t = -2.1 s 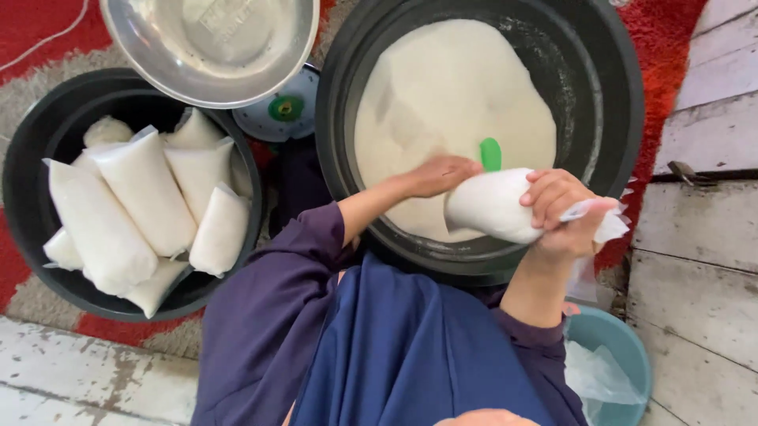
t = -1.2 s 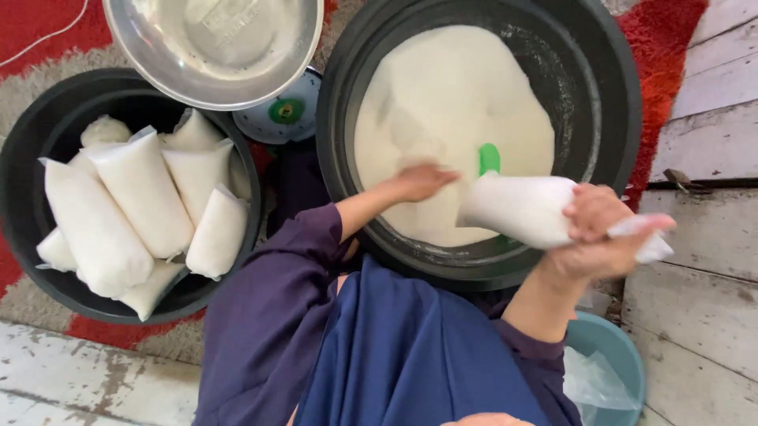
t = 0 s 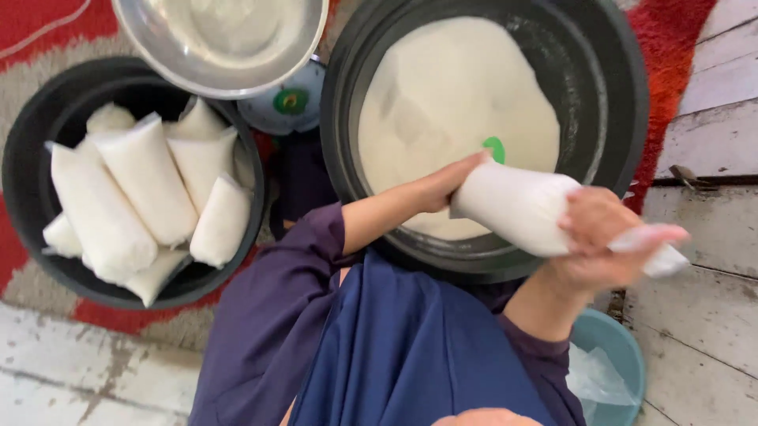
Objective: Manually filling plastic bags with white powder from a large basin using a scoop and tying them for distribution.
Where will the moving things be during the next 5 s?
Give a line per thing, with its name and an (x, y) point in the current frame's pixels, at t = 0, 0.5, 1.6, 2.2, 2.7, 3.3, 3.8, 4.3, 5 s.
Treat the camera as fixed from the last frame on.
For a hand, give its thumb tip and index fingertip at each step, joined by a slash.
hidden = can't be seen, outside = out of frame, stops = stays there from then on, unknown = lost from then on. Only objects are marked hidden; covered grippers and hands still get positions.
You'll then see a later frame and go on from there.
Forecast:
plastic bag filled with white powder: (527, 208) (520, 210) (534, 197) (526, 188) (498, 128) (266, 13) (272, 20) stops
left hand: (482, 153)/(491, 168) (500, 200)/(532, 176) (461, 162)/(475, 154) (427, 142)/(441, 147) (376, 105)/(373, 68) outside (317, 55)/(319, 54) (379, 154)/(376, 139) (381, 147)/(374, 138)
right hand: (676, 247)/(589, 254) (616, 210)/(551, 235) (642, 238)/(559, 242) (637, 211)/(556, 217) (612, 159)/(557, 145) outside (377, 77)/(380, 49) (470, 174)/(473, 166) (459, 177)/(459, 169)

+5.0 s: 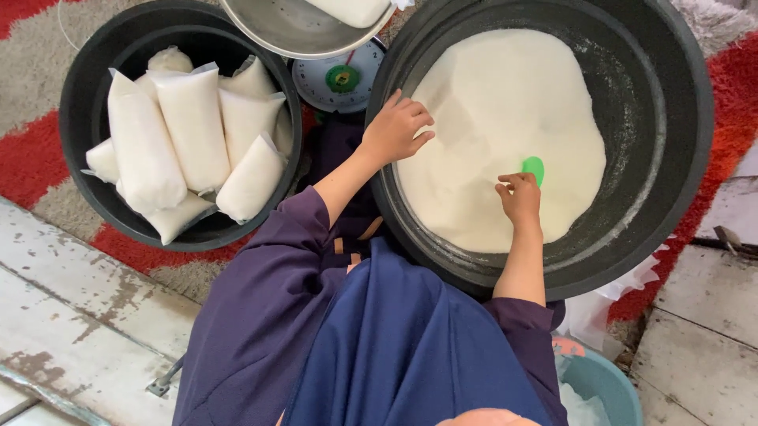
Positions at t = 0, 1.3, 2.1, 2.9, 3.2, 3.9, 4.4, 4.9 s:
plastic bag filled with white powder: (353, 9) outside (530, 164) (472, 168) (475, 175) (490, 188) (492, 190) (496, 192)
left hand: (433, 134)/(428, 124) (333, 48)/(333, 24) (464, 196)/(478, 110) (471, 186)/(480, 139) (504, 183)/(508, 132) (516, 174)/(509, 166) (519, 160)/(501, 164) (494, 201)/(533, 165)
right hand: (497, 189)/(499, 180) outside (615, 127)/(557, 157) (529, 177)/(539, 157) (535, 174)/(536, 171) (547, 190)/(550, 189) (543, 192)/(548, 195) (539, 189)/(557, 198)

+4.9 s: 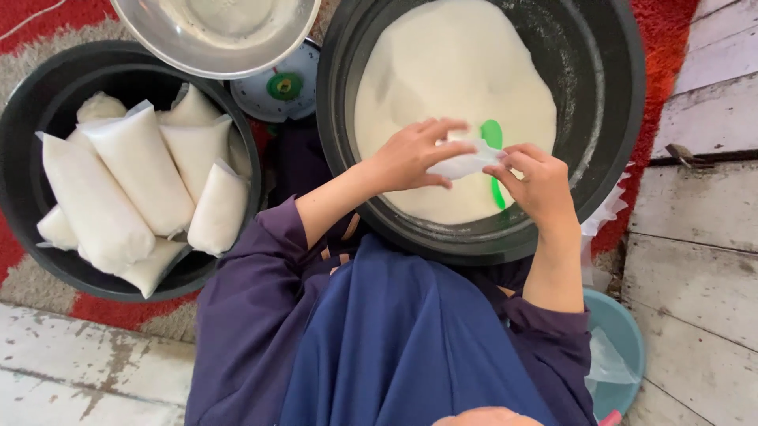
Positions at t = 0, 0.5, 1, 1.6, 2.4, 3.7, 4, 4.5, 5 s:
plastic bag filled with white powder: (459, 162) (455, 160) (452, 160) (453, 165) (451, 167) (447, 164) (443, 165) (436, 167) (439, 160)
left hand: (449, 186)/(475, 145) (437, 166)/(421, 142) (431, 141)/(434, 119) (455, 154)/(446, 155) (440, 161)/(463, 141) (443, 144)/(441, 145) (443, 159)/(443, 167) (439, 158)/(439, 142) (435, 159)/(431, 141)
right hand: (488, 166)/(507, 170) (488, 171)/(506, 174) (493, 160)/(507, 143) (459, 171)/(467, 152) (467, 159)/(464, 165) (469, 154)/(465, 179) (466, 151)/(456, 166) (445, 162)/(448, 156) (446, 147)/(459, 143)

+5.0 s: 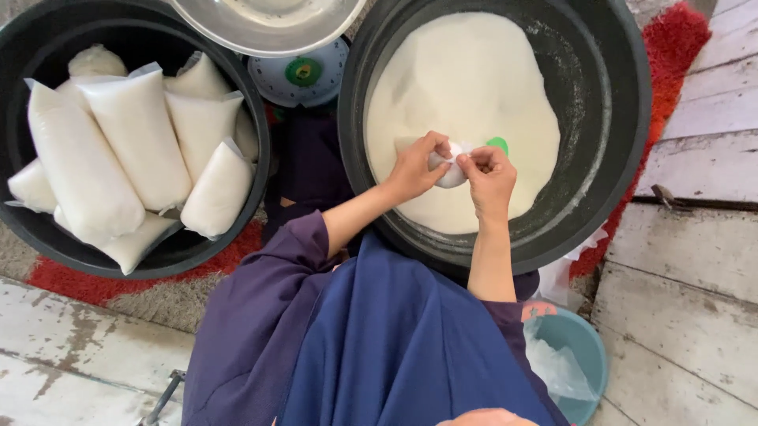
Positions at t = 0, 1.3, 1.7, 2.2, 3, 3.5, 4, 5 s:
left hand: (447, 167)/(446, 149) (453, 156)/(447, 161) (425, 159)/(422, 161) (443, 174)/(441, 178) (443, 155)/(451, 147) (441, 159)/(447, 138) (441, 159)/(442, 152) (428, 173)/(428, 172)
right hand: (459, 156)/(472, 154) (462, 177)/(464, 171) (471, 168)/(477, 167) (473, 152)/(472, 166) (457, 167)/(458, 160) (455, 150)/(461, 144) (453, 161)/(449, 163) (458, 162)/(460, 158)

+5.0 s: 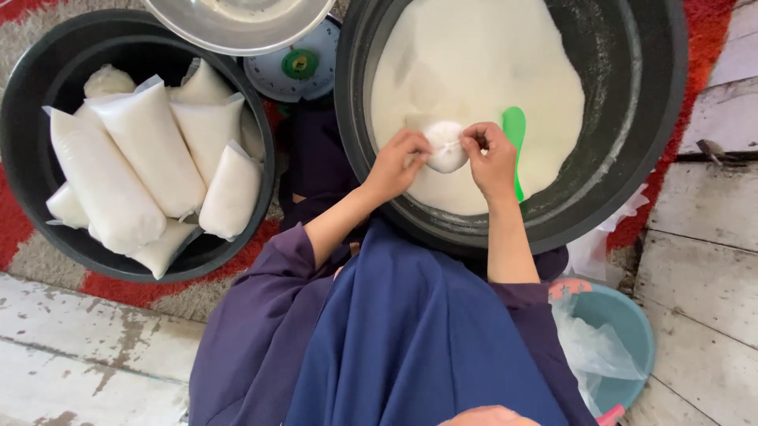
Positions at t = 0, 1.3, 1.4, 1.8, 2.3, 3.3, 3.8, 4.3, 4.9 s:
plastic bag filled with white powder: (445, 147) (452, 163) (447, 154) (441, 164) (271, 161) (119, 54) stops
stack of empty clear plastic bags: (601, 235) (601, 235) (601, 235) (601, 235) (601, 235) (601, 235) (601, 235) (612, 235) (685, 213)
left hand: (428, 154)/(428, 153) (444, 147)/(457, 163) (436, 140)/(451, 159) (430, 150)/(444, 158) (240, 189)/(225, 145) (138, 86)/(91, 84) (394, 132)/(398, 110) (399, 135)/(401, 122) (406, 145)/(416, 131)
right hand: (462, 140)/(464, 134) (486, 119)/(488, 145) (543, 132)/(540, 138) (483, 118)/(483, 143) (503, 151)/(500, 143) (605, 178)/(608, 167) (581, 197)/(594, 196) (563, 217)/(579, 222) (646, 251)/(653, 236)

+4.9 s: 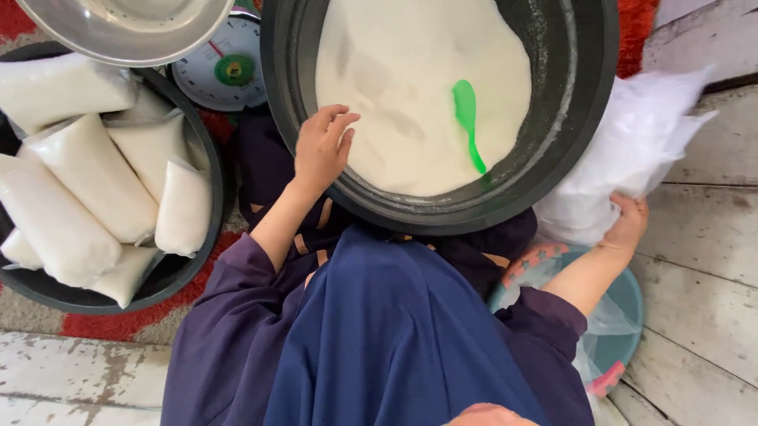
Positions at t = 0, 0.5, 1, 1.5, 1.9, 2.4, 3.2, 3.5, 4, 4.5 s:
green plastic scoop: (467, 117) (467, 117) (467, 117) (467, 117) (467, 117) (467, 117) (469, 112) (460, 85) outside (349, 40)
stack of empty clear plastic bags: (622, 154) (624, 163) (685, 153) (689, 171) (587, 175) (567, 179) stops
single empty clear plastic bag: hidden hidden hidden (581, 124) (465, 77) (401, 111) (346, 106) (354, 100) (352, 109) (342, 103)
left hand: (349, 133)/(355, 117) (482, 175)/(486, 166) (593, 159)/(599, 137) (555, 115)/(566, 60) (449, 85)/(465, 61) (405, 143)/(393, 102) (346, 104)/(349, 99) (342, 108)/(353, 99) (346, 109)/(353, 108) (334, 93)/(342, 98)
right hand: (619, 201)/(624, 185) (626, 212)/(634, 192) (666, 245)/(682, 221) (681, 211)/(688, 194) (624, 153)/(634, 138) (414, 138)/(426, 136) (468, 142)/(485, 135) (476, 110)/(481, 100) outside (383, 48)/(365, 44)

